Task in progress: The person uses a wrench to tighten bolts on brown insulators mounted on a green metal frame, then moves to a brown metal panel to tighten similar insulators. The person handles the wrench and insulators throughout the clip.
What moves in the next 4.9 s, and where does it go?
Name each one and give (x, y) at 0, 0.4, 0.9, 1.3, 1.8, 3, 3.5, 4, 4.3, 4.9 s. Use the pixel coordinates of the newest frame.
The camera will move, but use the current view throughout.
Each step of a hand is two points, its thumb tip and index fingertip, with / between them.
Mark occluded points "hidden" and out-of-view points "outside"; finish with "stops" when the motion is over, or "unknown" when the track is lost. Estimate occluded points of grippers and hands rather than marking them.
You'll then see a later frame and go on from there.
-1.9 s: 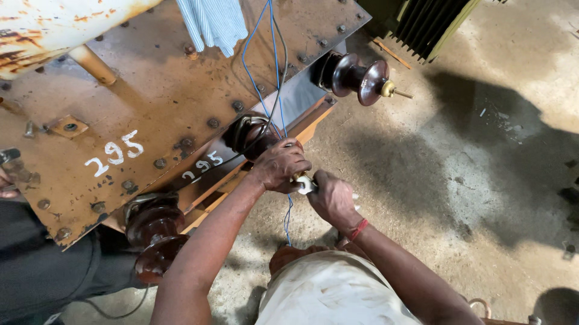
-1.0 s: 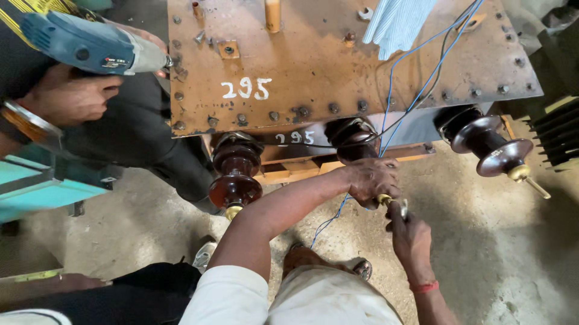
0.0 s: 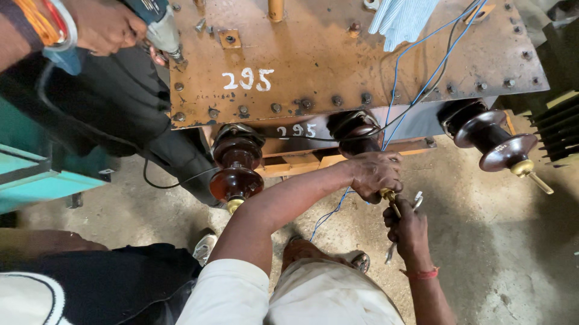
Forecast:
silver open-ended wrench: (404, 226) (408, 223) (408, 230) (407, 230) (402, 222) (393, 229) (401, 235) (398, 225) stops
right hand: (395, 201)/(388, 214) (394, 201)/(389, 210) (395, 202)/(402, 204) (393, 205)/(403, 204) (395, 208)/(388, 208) (384, 207)/(379, 221) (386, 212)/(404, 206) (386, 209)/(391, 214) stops

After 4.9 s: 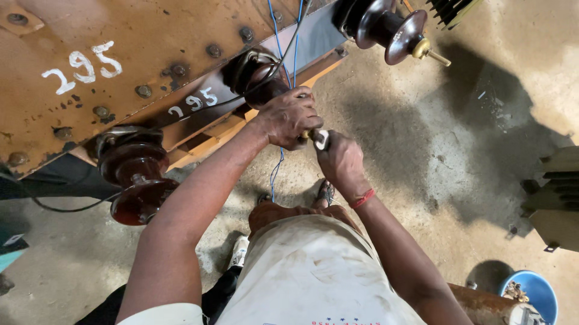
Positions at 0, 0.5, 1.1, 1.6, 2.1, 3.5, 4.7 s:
silver open-ended wrench: (331, 150) (335, 152) (338, 158) (334, 157) (341, 156) (351, 115) (373, 173)
right hand: (314, 137)/(321, 143) (315, 134)/(324, 139) (316, 133)/(324, 134) (311, 140)/(322, 136) (316, 141)/(321, 135) (343, 128)/(341, 124) (373, 165)/(362, 165)

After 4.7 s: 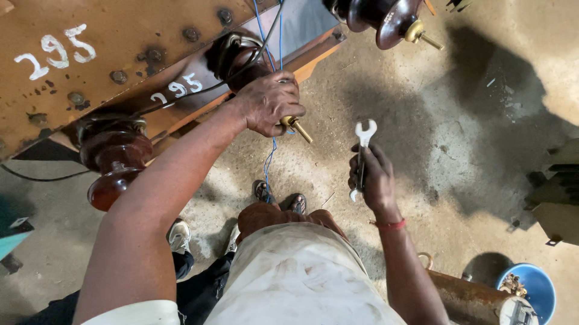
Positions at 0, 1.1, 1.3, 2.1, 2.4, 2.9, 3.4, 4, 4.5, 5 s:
silver open-ended wrench: (360, 161) (336, 147) (337, 105) (339, 112) (319, 139) (338, 116) (278, 151) (334, 103) (341, 145) (291, 152)
right hand: (360, 153)/(349, 153) (320, 141)/(323, 145) (323, 118)/(325, 116) (318, 127)/(324, 124) (290, 125)/(292, 129) (316, 130)/(327, 127) (290, 154)/(280, 161) (310, 120)/(318, 120) (322, 140)/(326, 143) (295, 125)/(288, 138)

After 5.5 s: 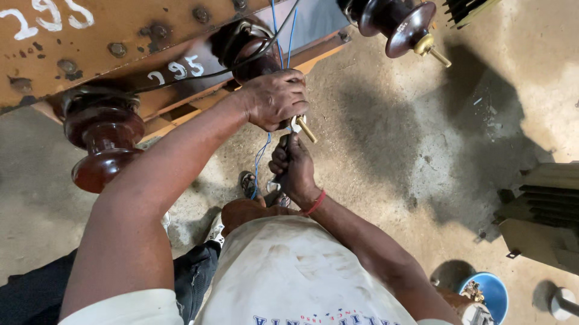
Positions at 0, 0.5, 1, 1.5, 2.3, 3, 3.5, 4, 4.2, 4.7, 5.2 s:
silver open-ended wrench: (286, 159) (342, 99) (335, 99) (297, 167) (282, 171) (343, 111) (345, 130) (337, 100) (336, 119) (266, 166) (345, 102)
left hand: (289, 118)/(299, 110) (289, 126)/(297, 106) (287, 127)/(290, 107) (292, 121)/(302, 110) (290, 121)/(306, 109) (292, 125)/(301, 110) (291, 128)/(299, 110) (293, 129)/(293, 110) (291, 125)/(299, 110) (291, 119)/(305, 112) (282, 122)/(286, 109)
right hand: (295, 135)/(285, 145) (319, 111)/(321, 111) (323, 111)/(327, 111) (301, 149)/(294, 161) (288, 154)/(282, 169) (305, 113)/(314, 122) (327, 132)/(332, 136) (323, 117)/(327, 111) (317, 124)/(319, 130) (279, 153)/(266, 169) (318, 118)/(341, 114)

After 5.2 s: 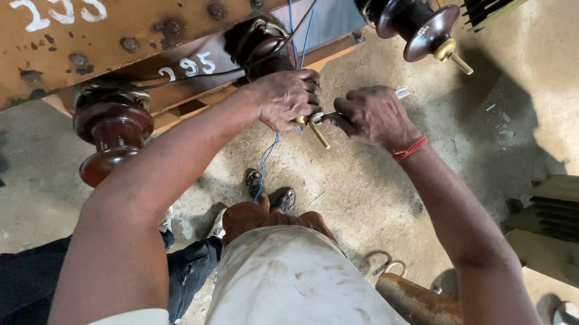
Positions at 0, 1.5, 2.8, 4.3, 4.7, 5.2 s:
silver open-ended wrench: (358, 106) (291, 173) (282, 105) (272, 108) (272, 117) (273, 121)
left hand: (292, 123)/(297, 110) (295, 126)/(318, 89) (139, 193)/(121, 209) (136, 185)/(136, 194) (137, 184)/(118, 192) (128, 191)/(123, 201)
right hand: (330, 121)/(354, 118) (291, 145)/(287, 173) (250, 104)/(267, 105) (255, 118)/(271, 112) (256, 126)/(269, 120) (255, 133)/(268, 127)

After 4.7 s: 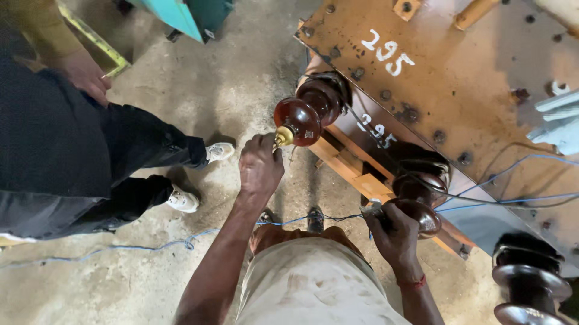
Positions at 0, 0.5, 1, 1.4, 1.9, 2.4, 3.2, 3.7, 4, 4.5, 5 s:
silver open-ended wrench: (382, 222) (377, 223) (381, 221) (382, 221) (381, 221) (377, 220) (358, 123) (270, 95) (250, 115) (289, 102) (321, 109)
left hand: (285, 146)/(273, 136) (277, 142)/(267, 142) (276, 140)/(272, 136) (276, 137)/(269, 132) (272, 139)/(269, 138) (278, 142)/(269, 137) (278, 150)/(282, 139) (280, 148)/(276, 142) (277, 153)/(271, 145) (284, 152)/(280, 145) (265, 201)/(256, 184)
right hand: (367, 212)/(378, 220) (359, 213)/(369, 221) (362, 213)/(368, 217) (361, 212)/(368, 219) (360, 212)/(367, 217) (357, 214)/(363, 218) (362, 101)/(356, 120) (251, 70)/(260, 93) (226, 103)/(236, 116) (276, 91)/(278, 108) (340, 90)/(331, 101)

